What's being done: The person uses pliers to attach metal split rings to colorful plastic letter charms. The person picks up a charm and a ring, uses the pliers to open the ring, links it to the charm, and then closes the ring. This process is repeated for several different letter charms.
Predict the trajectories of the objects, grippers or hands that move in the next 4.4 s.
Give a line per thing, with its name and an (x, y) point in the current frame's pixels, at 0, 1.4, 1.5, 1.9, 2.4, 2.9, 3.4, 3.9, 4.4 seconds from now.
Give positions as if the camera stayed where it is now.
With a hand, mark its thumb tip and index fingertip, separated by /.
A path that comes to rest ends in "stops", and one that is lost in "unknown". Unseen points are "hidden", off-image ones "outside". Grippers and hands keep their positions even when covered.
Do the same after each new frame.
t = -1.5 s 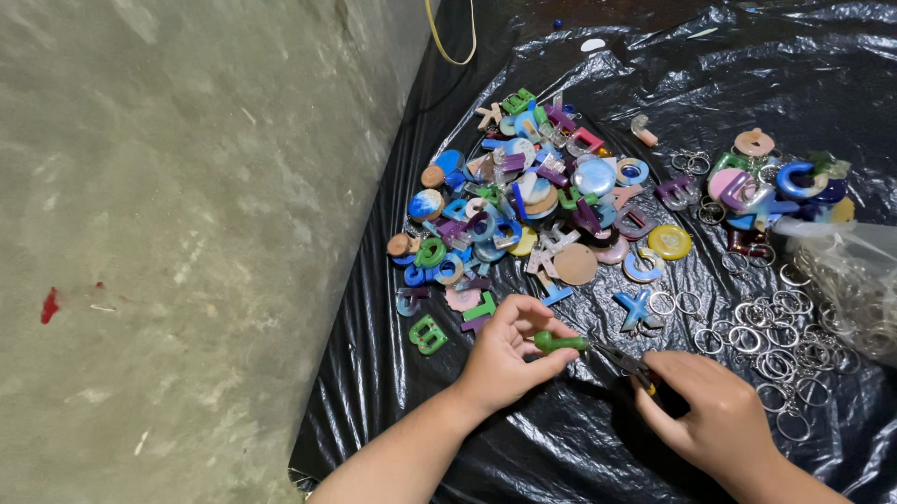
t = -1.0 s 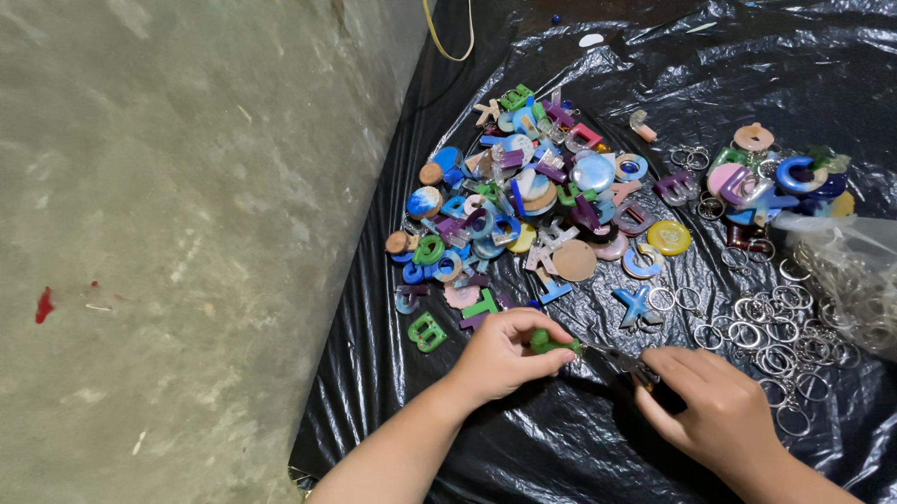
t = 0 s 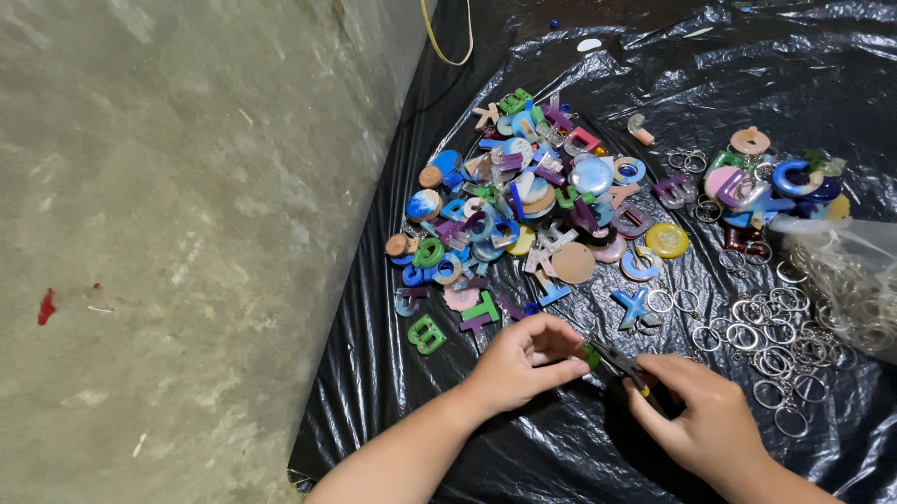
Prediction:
black and yellow needle-nose pliers: (631, 372) (623, 379) (624, 378) (620, 379) (623, 388) (619, 401) stops
green plastic letter charm: (590, 356) (571, 360) (573, 365) (572, 371) (581, 380) hidden hidden hidden hidden
left hand: (583, 371)/(578, 345) (569, 341)/(569, 344) (572, 347)/(575, 346) (575, 351)/(577, 354) (580, 364)/(583, 363) (581, 389)/(578, 389) stops
right hand: (631, 389)/(631, 368) (618, 399)/(618, 371) (619, 397)/(622, 370) (617, 400)/(619, 367) (618, 405)/(616, 372) (624, 412)/(625, 388) (624, 413)/(628, 394) stops

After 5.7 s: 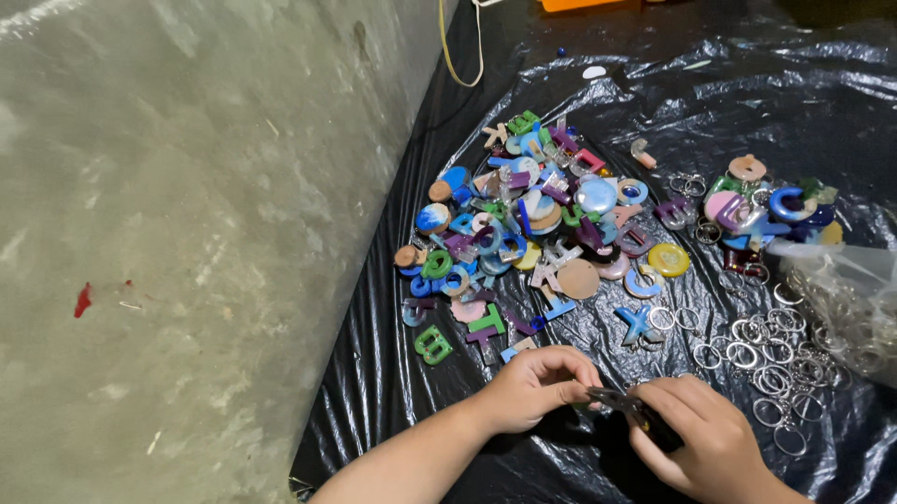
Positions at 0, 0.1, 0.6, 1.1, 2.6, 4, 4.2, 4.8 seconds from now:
green plastic letter charm: (582, 405) (578, 391) (554, 367) hidden (596, 376) hidden hidden (591, 373)
left hand: (588, 392)/(587, 390) (586, 378)/(585, 377) (588, 374)/(583, 369) (596, 386)/(587, 385) (596, 396)/(596, 392) (602, 400)/(593, 397) (600, 399)/(593, 395) (592, 396)/(588, 389)
right hand: (630, 419)/(634, 396) (636, 406)/(640, 386) (634, 403)/(639, 383) (635, 406)/(639, 388) (638, 410)/(643, 389) (635, 407)/(647, 390) (635, 403)/(647, 386) (636, 431)/(620, 418)

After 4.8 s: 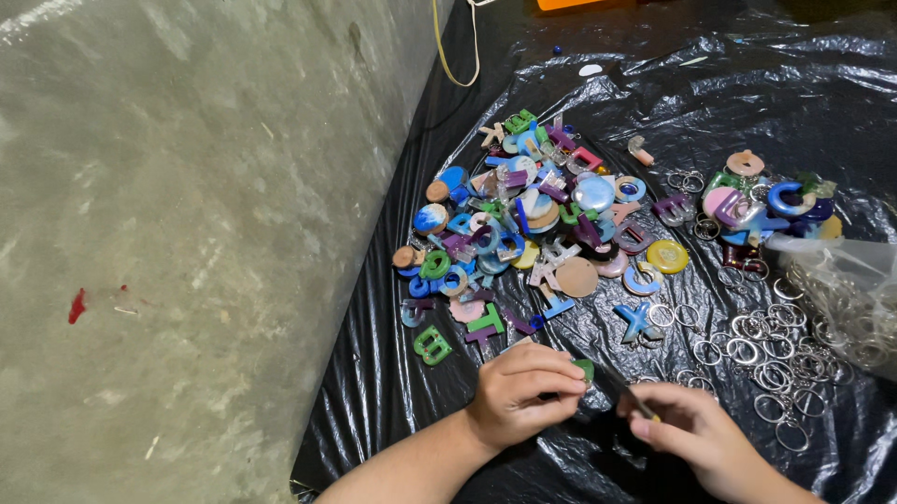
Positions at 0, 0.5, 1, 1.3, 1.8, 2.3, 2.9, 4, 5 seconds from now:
black and yellow needle-nose pliers: (632, 400) (631, 419) (631, 423) (631, 424) (629, 425) (627, 422) (627, 403) (637, 391) (837, 259)
green plastic letter charm: (583, 370) (584, 370) (591, 377) (595, 378) (610, 387) (608, 387) (599, 384) (598, 414) (784, 277)
left hand: (585, 393)/(580, 386) (581, 394)/(581, 387) (585, 397)/(586, 393) (585, 396)/(585, 395) (587, 399)/(587, 396) (585, 392)/(585, 392) (584, 379)/(584, 365) (582, 382)/(573, 369) (581, 377)/(582, 369)
right hand: (631, 427)/(615, 415) (655, 451)/(629, 457) (653, 446)/(624, 459) (650, 445)/(625, 463) (647, 440)/(623, 459) (633, 441)/(622, 453) (636, 424)/(623, 434) (609, 421)/(608, 402) (816, 280)/(800, 281)

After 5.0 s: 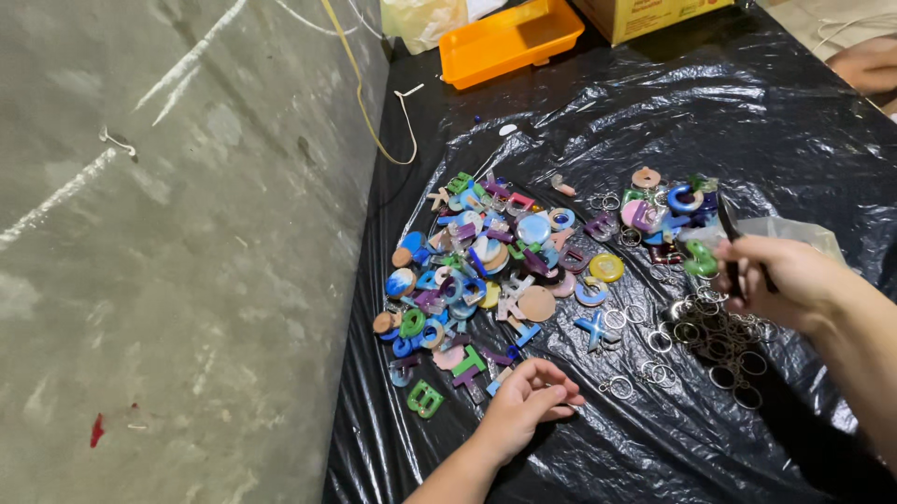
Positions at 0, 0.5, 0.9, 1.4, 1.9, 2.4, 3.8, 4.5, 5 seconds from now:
black and yellow needle-nose pliers: (733, 235) (707, 199) (672, 254) (669, 261) (659, 336) (619, 383) (637, 394) stops
green plastic letter charm: (699, 259) (648, 219) (629, 246) stops
left hand: (564, 386)/(564, 379) (568, 395)/(573, 386) (576, 402)/(579, 394) (576, 400)/(578, 392) (566, 390)/(566, 379) (601, 429)/(590, 405) (600, 425)/(594, 401) (601, 425)/(593, 409) (596, 416)/(599, 409)
right hand: (725, 256)/(713, 259) (683, 203)/(670, 211) (679, 283)/(680, 279) (675, 286)/(677, 273) (646, 365)/(646, 364) (603, 410)/(608, 407) (617, 411)/(617, 404) (614, 409)/(620, 407) (613, 410)/(624, 409)

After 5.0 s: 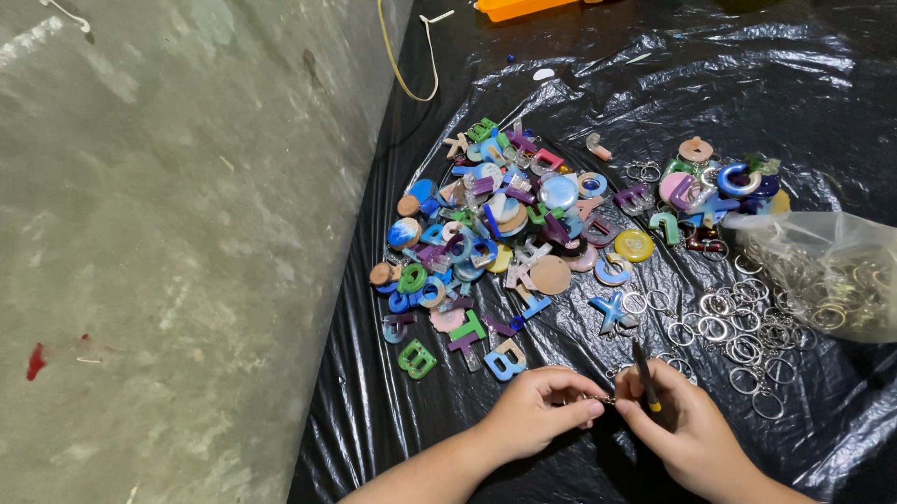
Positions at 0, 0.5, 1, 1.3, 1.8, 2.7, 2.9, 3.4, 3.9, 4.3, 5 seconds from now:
black and yellow needle-nose pliers: (648, 386) (645, 396) (646, 397) (645, 396) (625, 385) (622, 395) (622, 398) (625, 397) (624, 408) (624, 417) (624, 422)
small metal ring with chain: (604, 400) (605, 402) (604, 402) (600, 398) (569, 365) (572, 368) (573, 370) stops
left hand: (602, 407)/(606, 400) (598, 405)/(600, 398) (598, 406)/(602, 399) (592, 400)/(594, 396) (564, 370)/(565, 367) (567, 373)/(567, 370) (567, 374)/(568, 371) stops
right hand: (621, 402)/(632, 403) (620, 411)/(632, 409) (618, 411)/(625, 407) (619, 409)/(622, 404) (628, 396)/(633, 373) (620, 416)/(615, 398) (619, 417)/(616, 396) (622, 418)/(618, 398) (612, 431)/(610, 419) (613, 444)/(618, 448) (626, 453)/(630, 454)

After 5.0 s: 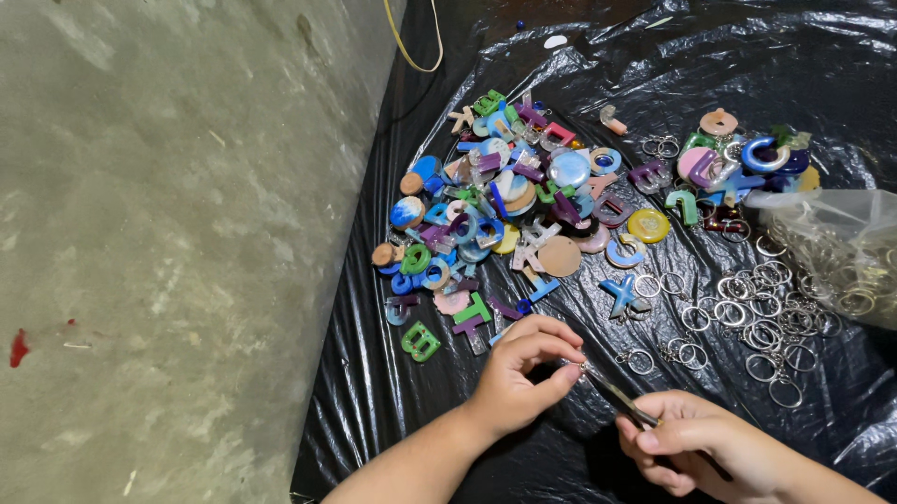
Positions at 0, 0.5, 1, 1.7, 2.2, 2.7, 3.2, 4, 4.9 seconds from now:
black and yellow needle-nose pliers: (634, 412) (627, 414) (622, 402) (620, 407) (621, 398) (614, 388) (609, 408) (617, 429) (629, 397)
small metal ring with chain: (582, 365) (575, 374) (578, 376) (574, 382) (578, 370) (582, 354) (571, 378) (577, 411) (590, 365)
left hand: (578, 366)/(582, 362) (572, 373)/(568, 375) (577, 377)/(566, 386) (571, 379)/(559, 393) (578, 370)/(573, 381) (571, 355)/(578, 358) (565, 375)/(566, 387) (574, 402)/(568, 417) (579, 374)/(572, 359)
right hand: (635, 443)/(638, 444) (629, 448)/(628, 452) (618, 425)/(619, 403) (613, 427)/(614, 412) (613, 419)/(613, 405) (602, 411)/(606, 411) (598, 426)/(598, 401) (607, 433)/(602, 410) (616, 420)/(610, 402)

